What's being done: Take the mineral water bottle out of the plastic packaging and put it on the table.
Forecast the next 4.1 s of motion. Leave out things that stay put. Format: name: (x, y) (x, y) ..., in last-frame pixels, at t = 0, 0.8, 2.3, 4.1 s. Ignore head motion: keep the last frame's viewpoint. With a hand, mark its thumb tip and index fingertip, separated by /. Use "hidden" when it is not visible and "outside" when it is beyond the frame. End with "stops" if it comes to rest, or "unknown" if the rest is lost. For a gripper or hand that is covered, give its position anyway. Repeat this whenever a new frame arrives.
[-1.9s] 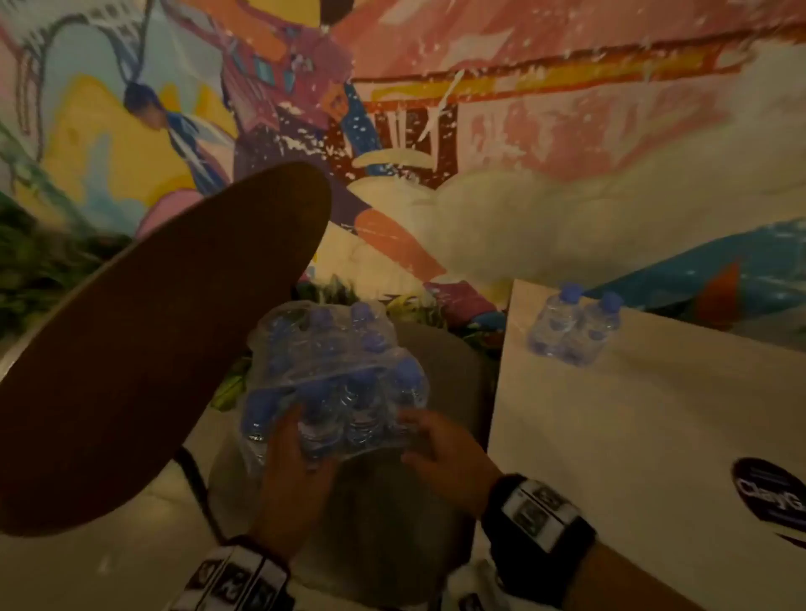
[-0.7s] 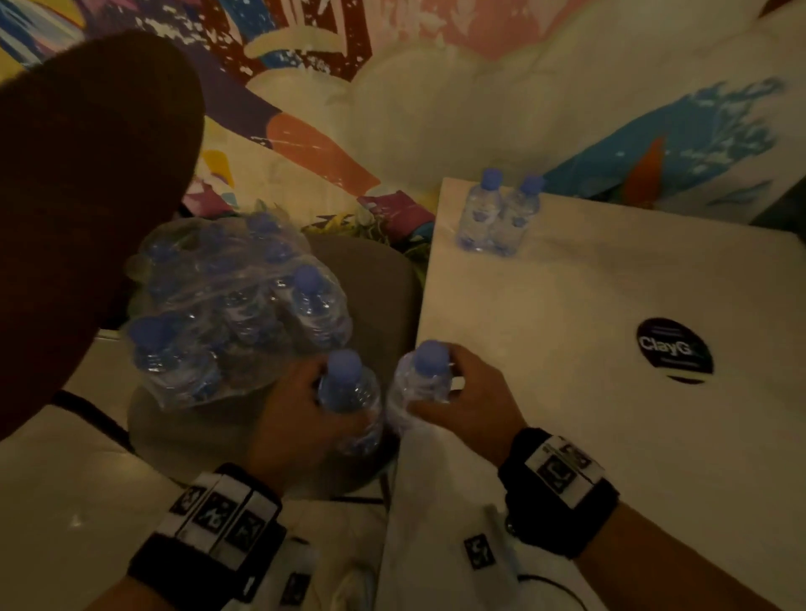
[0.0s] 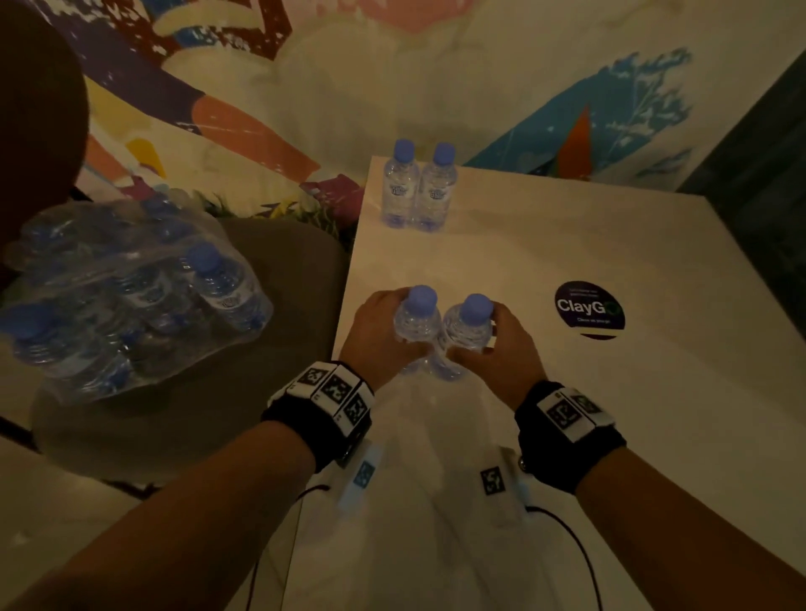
blue-capped water bottle: (57, 346) (57, 345) (524, 355) (513, 334)
blue-capped water bottle: (227, 287) (220, 280) (581, 363) hidden
left hand: (442, 338)/(428, 325) (72, 337)/(15, 305) (547, 327)/(562, 303) (164, 307)/(132, 282)
right hand: (451, 344)/(466, 319) (209, 286)/(214, 251) (601, 350)/(597, 316) (153, 264)/(183, 239)

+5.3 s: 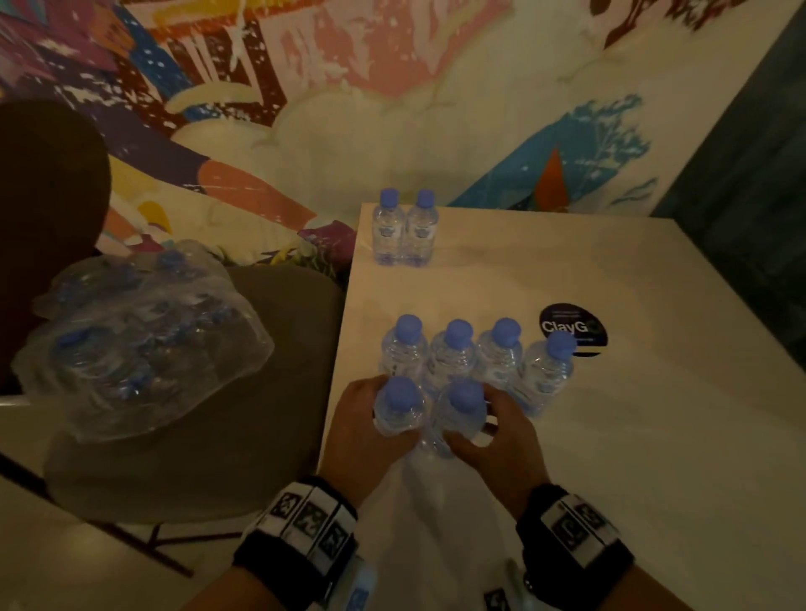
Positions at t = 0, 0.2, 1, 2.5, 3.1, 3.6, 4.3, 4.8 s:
clear plastic packaging: (145, 340) (145, 340) (162, 337) (159, 340) (159, 340) (159, 340) (159, 340) (163, 334)
blue-capped water bottle: hidden hidden hidden (206, 483) (530, 464) (525, 407) hidden hidden
blue-capped water bottle: hidden hidden hidden (285, 462) (579, 454) (569, 416) hidden hidden
left hand: (404, 428)/(421, 435) (431, 421)/(429, 402) (133, 394)/(115, 365) (242, 511)/(143, 460) (559, 480)/(571, 458) (550, 421)/(538, 357) (222, 385)/(228, 377) (131, 353)/(122, 353)
right hand: (440, 431)/(463, 383) (450, 423)/(472, 376) (216, 376)/(210, 359) (267, 489)/(274, 408) (563, 477)/(594, 428) (555, 434)/(583, 394) (306, 328)/(296, 334) (143, 338)/(162, 323)

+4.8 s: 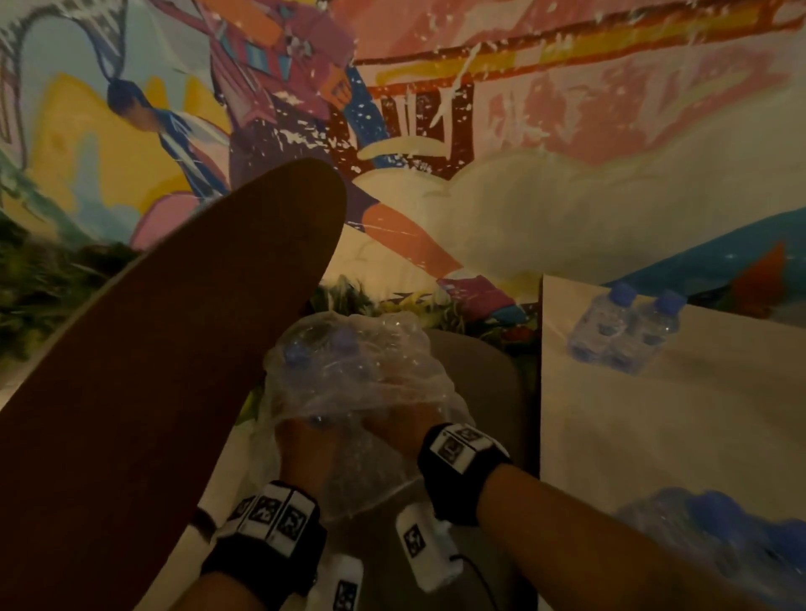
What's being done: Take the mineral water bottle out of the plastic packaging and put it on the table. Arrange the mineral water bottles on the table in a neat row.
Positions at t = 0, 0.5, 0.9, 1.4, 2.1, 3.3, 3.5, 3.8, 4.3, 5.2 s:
blue-capped water bottle: (687, 529) (687, 529) (687, 529) (687, 529) (687, 529) (701, 549) (708, 531) (770, 426) (749, 362) (791, 348)
blue-capped water bottle: (699, 523) (699, 523) (699, 523) (699, 523) (699, 523) (745, 562) (748, 549) outside (795, 371) outside
blue-capped water bottle: (302, 365) (321, 410) (368, 548) outside outside outside hidden hidden hidden hidden
blue-capped water bottle: (346, 355) (371, 405) (445, 550) outside outside outside hidden hidden hidden hidden
left hand: (339, 428)/(327, 423) (347, 429)/(343, 427) (355, 561)/(357, 537) outside outside (718, 532)/(730, 525) (720, 509)/(722, 487) outside/(795, 373) (767, 341)/(757, 329) (775, 333)/(779, 320)
right hand: (358, 418)/(367, 397) (359, 426)/(369, 404) (434, 588)/(439, 497) outside outside outside outside/(805, 526) outside outside/(787, 333) outside

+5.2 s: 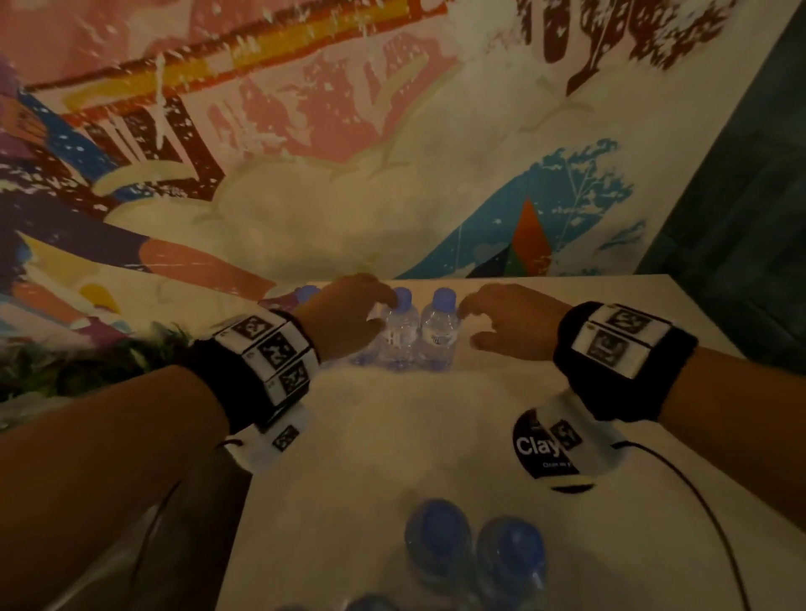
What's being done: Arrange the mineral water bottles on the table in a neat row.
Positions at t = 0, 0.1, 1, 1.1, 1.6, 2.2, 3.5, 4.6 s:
blue-capped water bottle: (438, 542) (438, 542) (478, 407) (490, 384) (485, 336) (478, 331) stops
blue-capped water bottle: (510, 557) (510, 557) (551, 419) (555, 393) (525, 337) stops
blue-capped water bottle: outside outside outside outside outside outside (317, 408) (305, 346)
blue-capped water bottle: outside outside outside outside outside outside (372, 408) (351, 350)
left hand: (384, 316)/(399, 300) (396, 378)/(410, 362) (487, 365)/(504, 359) (499, 340)/(511, 336) (492, 301)/(498, 297) (429, 356)/(443, 323) (300, 373)/(311, 373) (324, 425)/(359, 392)
right hand: (468, 338)/(455, 311) (473, 403)/(464, 382) (557, 389)/(544, 366) (556, 358)/(549, 339) (523, 309)/(516, 299) (503, 340)/(497, 312) (364, 383)/(349, 371) (394, 417)/(393, 382)

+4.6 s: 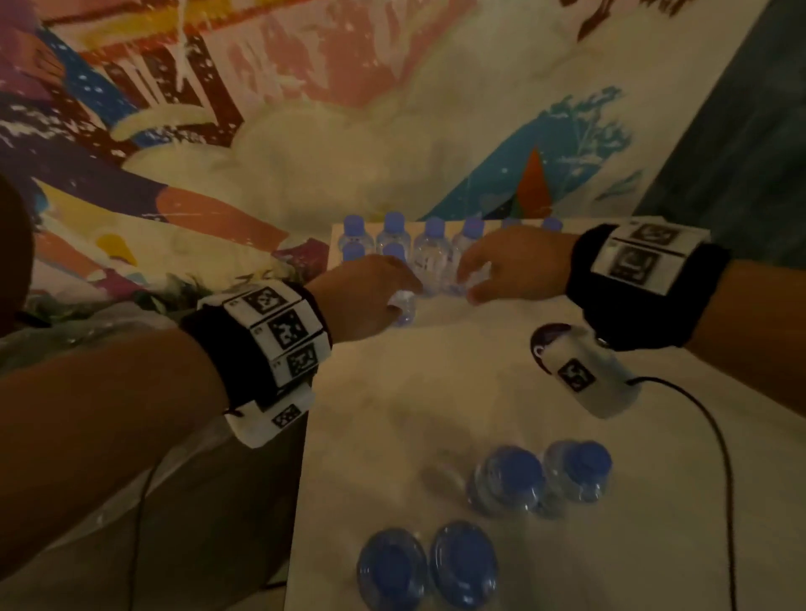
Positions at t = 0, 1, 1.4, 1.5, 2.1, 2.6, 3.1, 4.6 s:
blue-capped water bottle: (506, 479) (499, 459) (458, 330) (452, 310) (438, 289) (437, 282) stops
blue-capped water bottle: (576, 472) (561, 459) (511, 329) (498, 306) (474, 288) (474, 277) stops
blue-capped water bottle: (392, 568) (392, 568) (392, 568) (392, 568) (392, 568) (392, 568) (394, 575) (531, 267)
blue-capped water bottle: (463, 563) (463, 563) (463, 563) (463, 563) (463, 563) (463, 563) (460, 570) (565, 276)
left hand: (403, 305)/(426, 283) (528, 424)/(528, 412) (474, 296)/(470, 295) (467, 275)/(466, 276) (452, 264)/(445, 246) (390, 386)/(427, 350) (417, 586)/(423, 522) (541, 254)/(534, 252)
right hand: (462, 294)/(454, 274) (561, 436)/(574, 421) (519, 299)/(508, 300) (505, 275)/(493, 278) (478, 255)/(465, 253) (544, 381)/(520, 344) (452, 582)/(444, 534) (556, 251)/(583, 256)

